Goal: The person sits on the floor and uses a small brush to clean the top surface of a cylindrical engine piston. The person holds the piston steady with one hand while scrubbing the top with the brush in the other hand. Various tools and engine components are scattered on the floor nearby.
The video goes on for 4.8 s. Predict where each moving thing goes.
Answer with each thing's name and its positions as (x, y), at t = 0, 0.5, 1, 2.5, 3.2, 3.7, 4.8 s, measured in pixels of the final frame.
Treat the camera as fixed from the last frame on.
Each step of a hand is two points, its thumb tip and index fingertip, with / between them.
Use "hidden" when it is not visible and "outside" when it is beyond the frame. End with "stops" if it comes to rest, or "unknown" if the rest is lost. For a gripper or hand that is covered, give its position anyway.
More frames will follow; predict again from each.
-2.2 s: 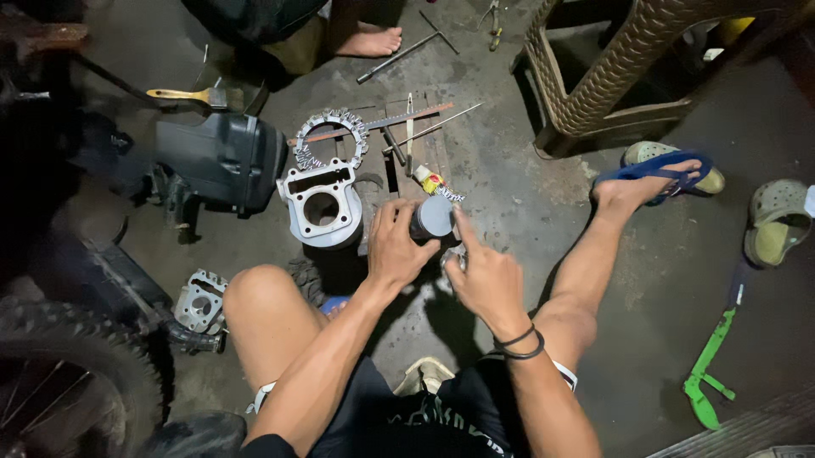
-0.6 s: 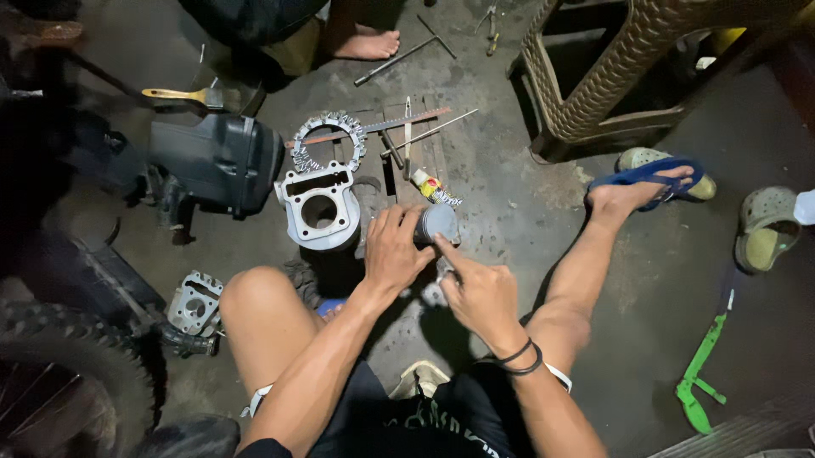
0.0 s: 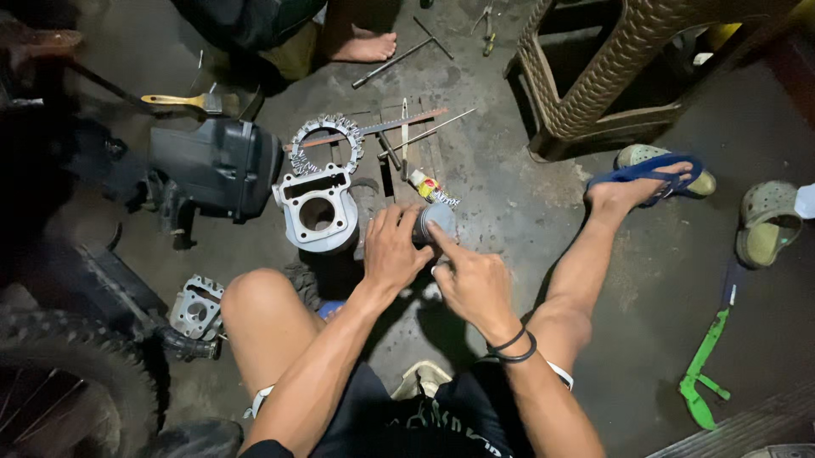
right hand: (447, 263)/(432, 226) (460, 256)/(443, 214) (449, 267)/(434, 228) (463, 274)/(449, 236) (448, 277)/(437, 238) (457, 274)/(451, 232) (444, 268)/(438, 229)

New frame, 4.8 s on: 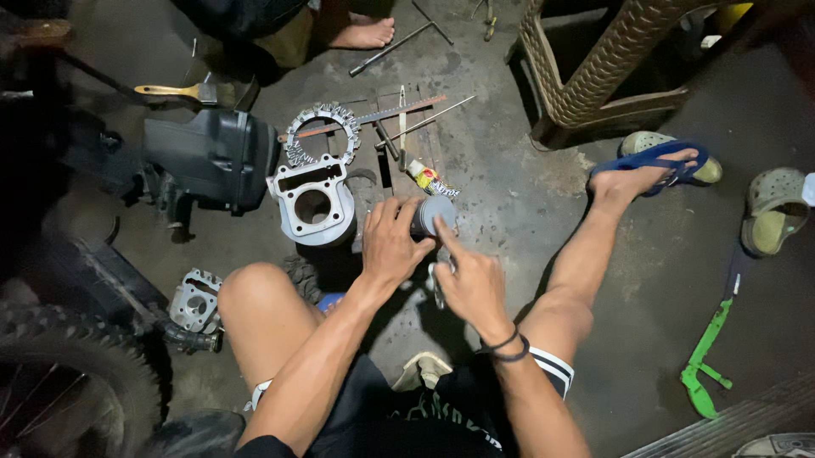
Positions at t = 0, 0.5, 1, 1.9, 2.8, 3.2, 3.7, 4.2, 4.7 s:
right hand: (444, 261)/(437, 221) (452, 265)/(438, 224) (460, 261)/(449, 225) (462, 262)/(452, 224) (457, 264)/(446, 228) (442, 264)/(429, 227) (442, 260)/(432, 221) (453, 266)/(440, 226) (456, 261)/(444, 222)

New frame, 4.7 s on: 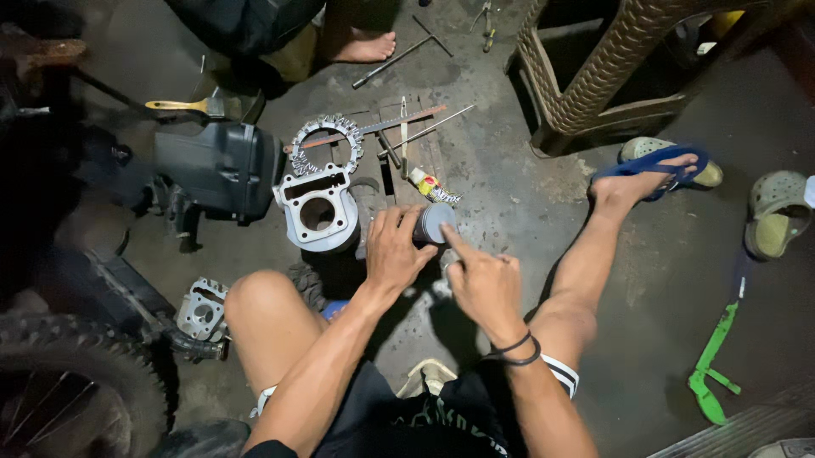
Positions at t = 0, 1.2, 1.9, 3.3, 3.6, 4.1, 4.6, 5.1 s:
right hand: (457, 266)/(445, 228) (460, 245)/(450, 209) (449, 274)/(432, 235) (455, 254)/(445, 222) (451, 260)/(435, 227) (455, 271)/(441, 238) (464, 273)/(449, 235) (461, 261)/(447, 223)

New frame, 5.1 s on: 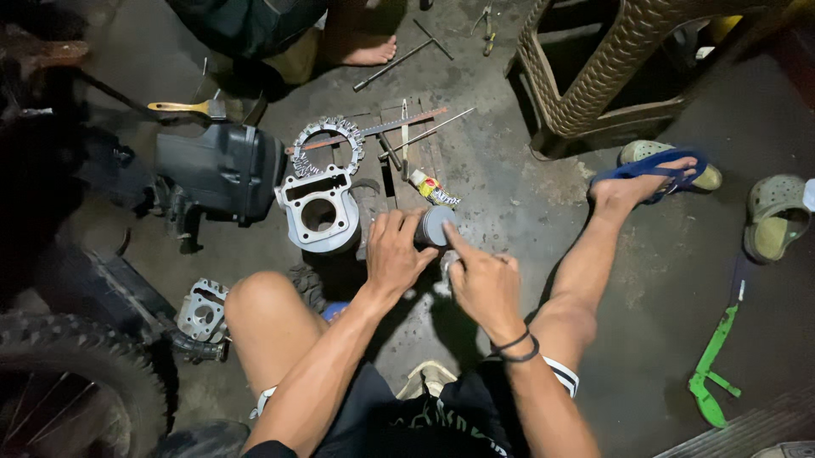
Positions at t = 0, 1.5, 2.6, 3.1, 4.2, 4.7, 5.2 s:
right hand: (461, 262)/(447, 225) (461, 258)/(451, 224) (465, 254)/(454, 217) (464, 251)/(452, 214) (443, 258)/(432, 224) stops

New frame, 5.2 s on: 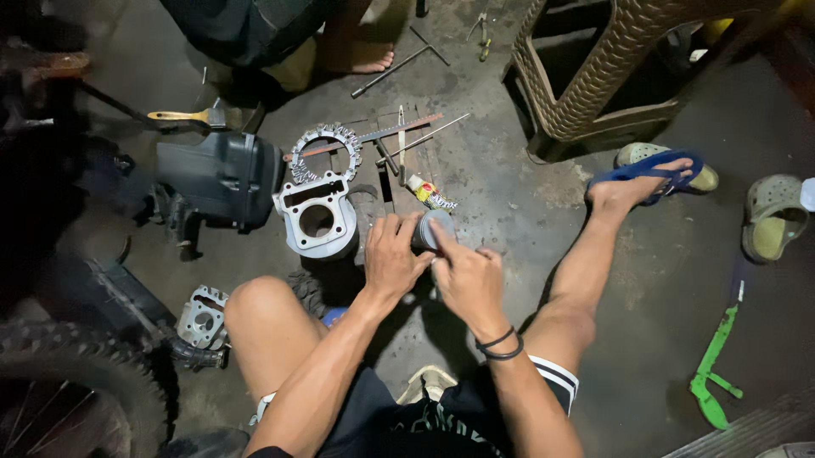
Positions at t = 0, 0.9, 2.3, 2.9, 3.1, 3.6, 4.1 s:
left hand: (430, 255)/(418, 218) (431, 253)/(420, 218) (431, 255)/(421, 216) (431, 250)/(419, 219) (427, 238)/(418, 218) stops
right hand: (443, 262)/(433, 225) (460, 254)/(449, 218) (466, 274)/(453, 231) (454, 262)/(447, 218) (441, 278)/(427, 234) (445, 280)/(432, 238) (437, 272)/(427, 231)

